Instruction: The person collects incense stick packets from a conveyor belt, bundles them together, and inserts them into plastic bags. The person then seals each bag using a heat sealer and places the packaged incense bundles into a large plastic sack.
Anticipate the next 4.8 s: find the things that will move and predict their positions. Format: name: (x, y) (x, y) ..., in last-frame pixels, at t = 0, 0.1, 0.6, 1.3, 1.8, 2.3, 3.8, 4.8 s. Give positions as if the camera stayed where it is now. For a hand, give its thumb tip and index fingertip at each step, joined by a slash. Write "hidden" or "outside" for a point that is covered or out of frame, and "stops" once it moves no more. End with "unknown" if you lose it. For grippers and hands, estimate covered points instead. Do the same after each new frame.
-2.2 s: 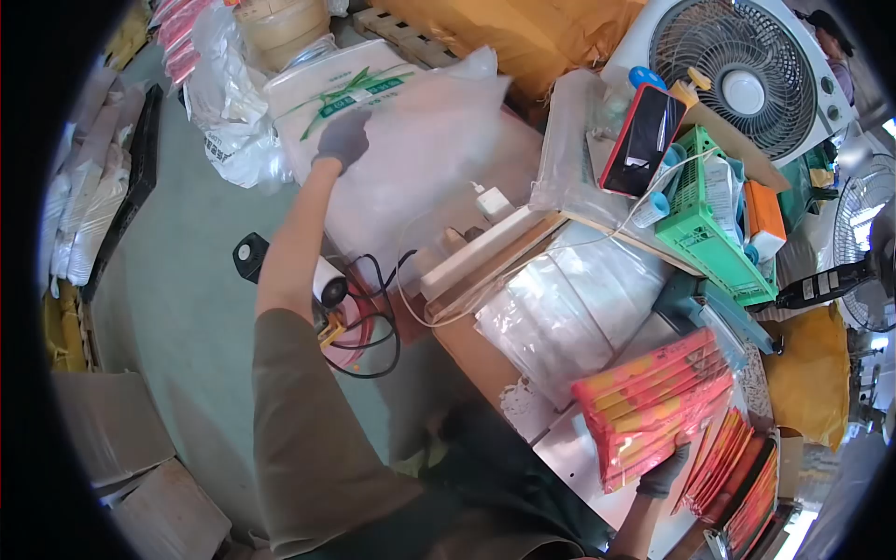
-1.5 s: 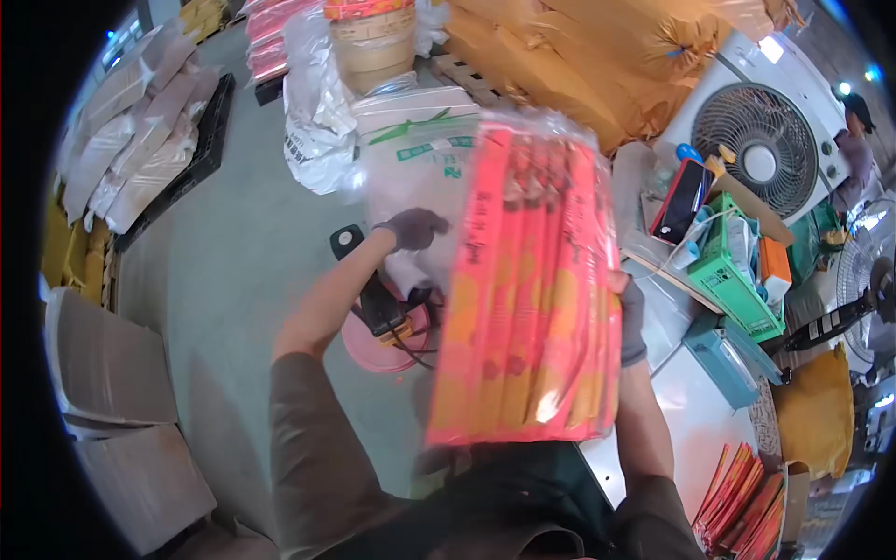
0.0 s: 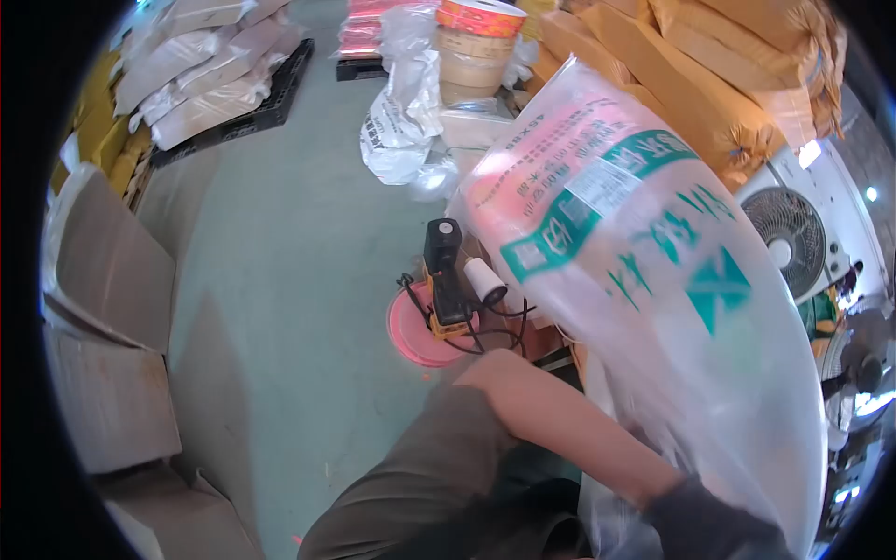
bagged bundle of red incense packets: (539, 175) (520, 155) (369, 378) hidden hidden hidden hidden hidden
large translucent sack with green print: (658, 280) (662, 258) (461, 306) (539, 314) stops
bundle of red incense packets: (704, 533) (704, 533) (704, 533) (704, 533) (705, 527) (669, 533) (635, 531) (632, 536)
clear plastic bag: hidden hidden hidden hidden hidden hidden (654, 394) (699, 470)
right hand: (594, 215)/(584, 206) (588, 214)/(581, 204) (638, 292)/(629, 267) outside (726, 535)/(728, 544) (696, 548)/(692, 541) (688, 502)/(683, 497) (692, 503)/(698, 483)

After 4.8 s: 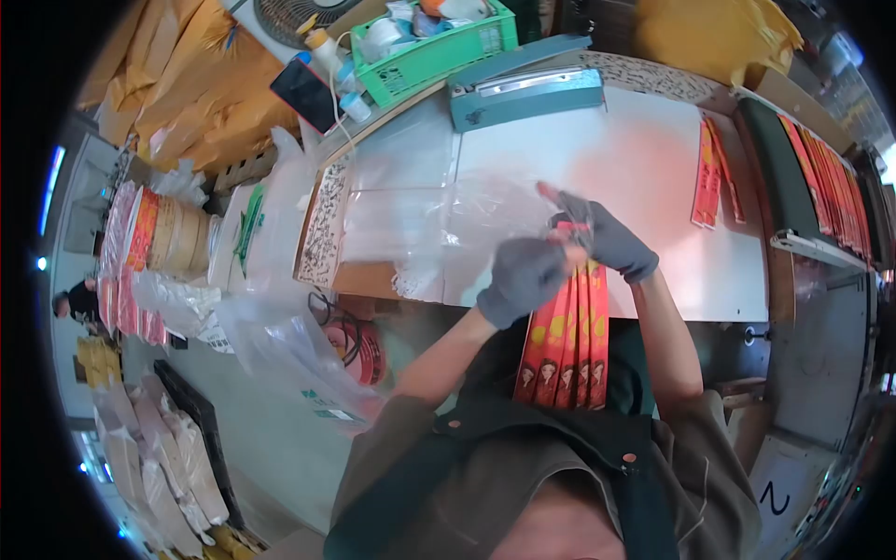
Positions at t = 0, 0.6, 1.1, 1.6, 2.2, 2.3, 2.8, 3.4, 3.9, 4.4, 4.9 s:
bundle of red incense packets: (567, 329) (569, 300) (603, 238) (616, 207) (569, 220) (576, 198) (549, 148) (546, 159) (525, 185) stops
clear plastic bag: (497, 213) (567, 273) (604, 223) (621, 203) (560, 215) (572, 187) (549, 148) (546, 158) (525, 182) stops
bundle of red incense packets: hidden hidden hidden hidden (717, 171) (717, 171) (717, 171) (717, 171) (717, 171) (717, 171) (679, 184)
left hand: (568, 255)/(562, 253) (531, 345)/(521, 349) (551, 212)/(561, 140) (526, 176)/(491, 173) (575, 229)/(567, 182) (589, 192)/(584, 170) (537, 103)/(539, 103) (526, 122)/(534, 124) (562, 163)/(545, 128) (679, 165)/(655, 135) (679, 163)/(639, 125)
right hand: (556, 238)/(540, 207) (605, 352)/(604, 319) (725, 196)/(736, 189) (727, 200)/(750, 177) (567, 114)/(571, 94) (570, 56)/(578, 48) (551, 2)/outside (569, 41)/(580, 43) (782, 127)/(787, 127) (827, 184)/(831, 187) (719, 147)/(735, 140)

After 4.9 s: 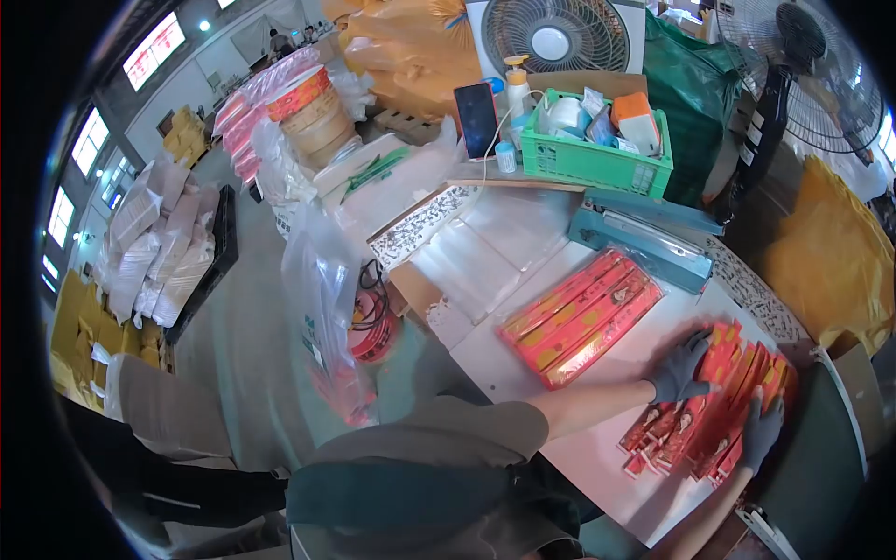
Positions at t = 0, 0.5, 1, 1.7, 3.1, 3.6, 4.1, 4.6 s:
bundle of red incense packets: (707, 406) (666, 400) (655, 425) (538, 457) (528, 440) (525, 441) (524, 440) (520, 431)
clear plastic bag: hidden hidden hidden hidden (480, 267) (477, 267) (480, 272) (532, 304)
left hand: (714, 389)/(708, 334) (682, 392)/(693, 372) (588, 468)/(611, 408) (555, 469)/(604, 402) (474, 231)/(477, 233) (481, 223)/(480, 221) (468, 239)/(468, 237) (514, 334)/(519, 330)
right hand: (761, 396)/(782, 398) (692, 398)/(695, 392) (583, 473)/(659, 454) (586, 458)/(626, 396) (557, 369)/(553, 370) (561, 366)/(559, 370) (562, 364)/(558, 369) (535, 353)/(535, 342)

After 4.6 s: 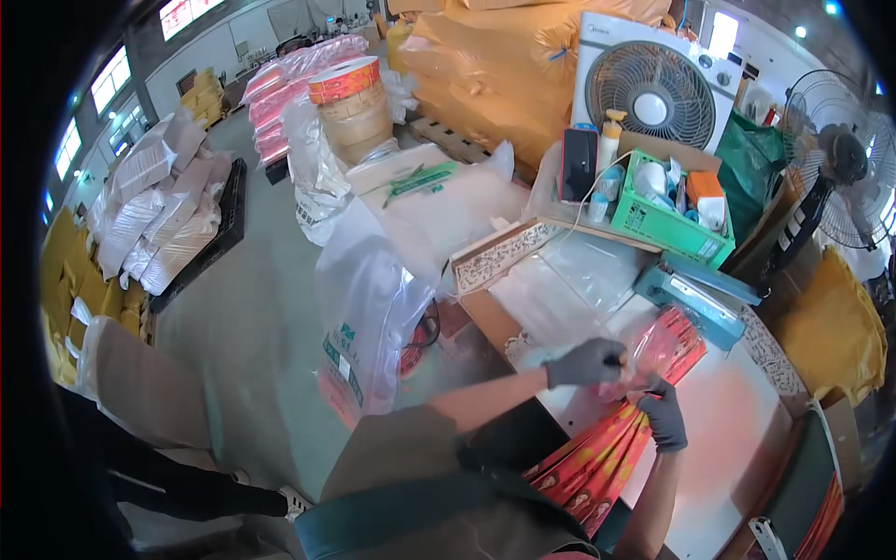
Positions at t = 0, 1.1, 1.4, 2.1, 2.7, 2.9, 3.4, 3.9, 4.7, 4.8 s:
bundle of red incense packets: (595, 462) (599, 475) (602, 483) (605, 482) (602, 472) (614, 470) (734, 442) (718, 451) (667, 404) (659, 402)
clear plastic bag: (637, 353) (644, 367) (642, 372) (640, 381) (647, 376) (635, 440) (738, 442) (724, 452) (681, 394) (670, 390)
left hand: (620, 377)/(620, 373) (632, 396)/(630, 398) (624, 359)/(622, 364) (618, 353)/(621, 358) (629, 444)/(622, 429) (564, 490)/(556, 474) (765, 392)/(753, 378) (746, 451)/(752, 410) (691, 407)/(689, 383) (686, 384)/(675, 369)
right hand: (637, 395)/(634, 385) (642, 407)/(643, 410) (654, 417)/(652, 419) (658, 424)/(654, 425) (676, 431)/(669, 414) (598, 495)/(611, 482) (776, 493)/(779, 483) (789, 475)/(797, 492) (767, 322)/(775, 322) (765, 315)/(779, 308)

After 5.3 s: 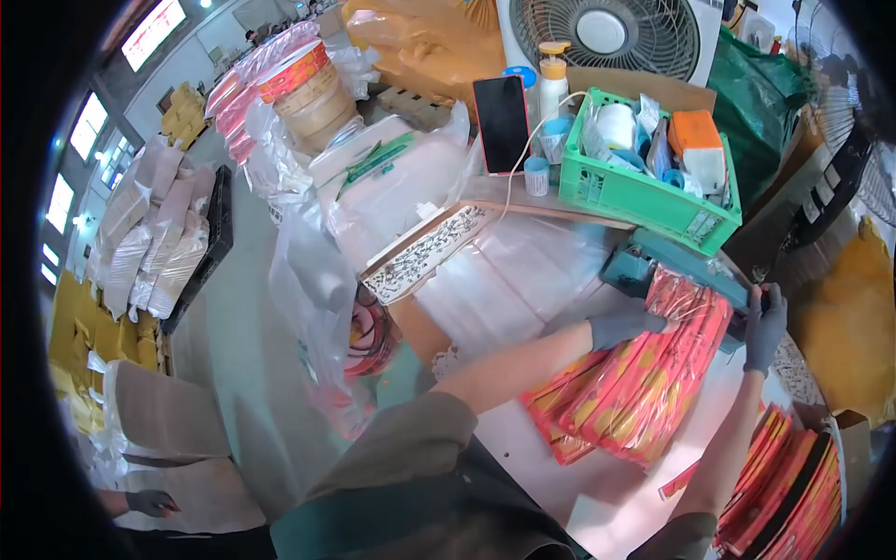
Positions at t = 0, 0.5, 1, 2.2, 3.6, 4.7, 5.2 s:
large translucent sack with green print: (316, 315) (316, 315) (316, 315) (268, 342) (284, 312) stops
bundle of red incense packets: (557, 409) (557, 409) (582, 433) (279, 343) hidden hidden hidden
clear plastic bag: (557, 409) (557, 409) (540, 477) (241, 351) hidden hidden hidden
bundle of red incense packets: (647, 371) (638, 382) (585, 425) (251, 348) hidden hidden hidden
clear plastic bag: (650, 364) (641, 376) (592, 418) (251, 348) hidden hidden hidden
bundle of red incense packets: (756, 476) (756, 476) (756, 476) (756, 476) (756, 476) (595, 525) (670, 554)
left hand: (674, 324)/(674, 317) (671, 324)/(663, 312) (614, 382)/(626, 379) (193, 336)/(186, 309) (635, 446)/(656, 420) outside/(580, 537) outside/(715, 466)
right hand: (758, 287)/(763, 290) (745, 312)/(772, 290) (646, 443)/(628, 406) (244, 367)/(261, 339) (799, 518)/(807, 515) outside/(623, 531) outside/(780, 526)

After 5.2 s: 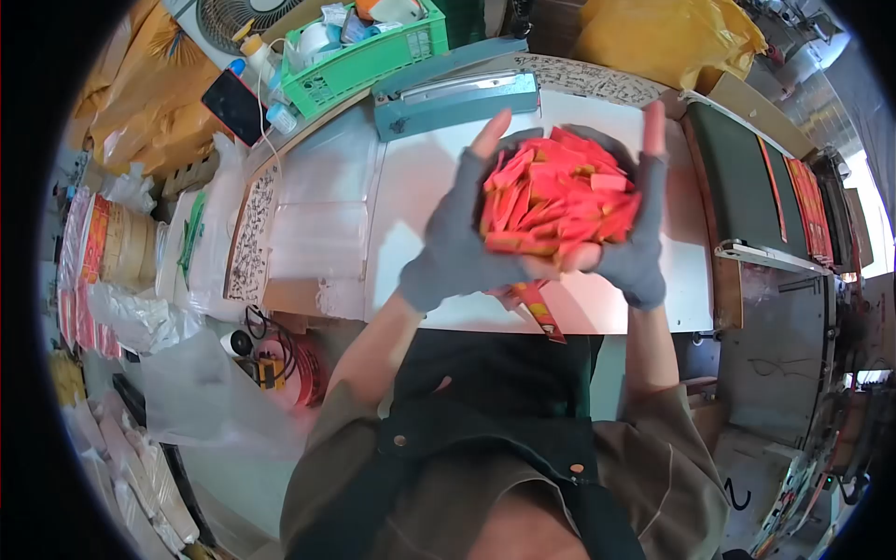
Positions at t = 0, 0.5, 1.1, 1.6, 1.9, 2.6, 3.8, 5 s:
bundle of red incense packets: (557, 203) (492, 349) (468, 344) (474, 345) (479, 349) (482, 332) (417, 290) (478, 228)
clear plastic bag: hidden hidden (328, 241) (317, 238) (398, 223) (453, 230) (420, 278) (481, 207)
left hand: (562, 272)/(502, 116) (502, 282)/(464, 235) (306, 224)/(302, 217) (272, 209)/(282, 221) (401, 254)/(404, 253) (465, 314)/(433, 317) (405, 228)/(397, 209) (471, 174)/(476, 166)
right hand: (567, 263)/(651, 109) (481, 273)/(466, 263) (446, 270)/(444, 270) (455, 267)/(450, 264) (450, 270)/(448, 267) (495, 295)/(503, 250) (479, 269)/(461, 191) (531, 58)/(566, 32)

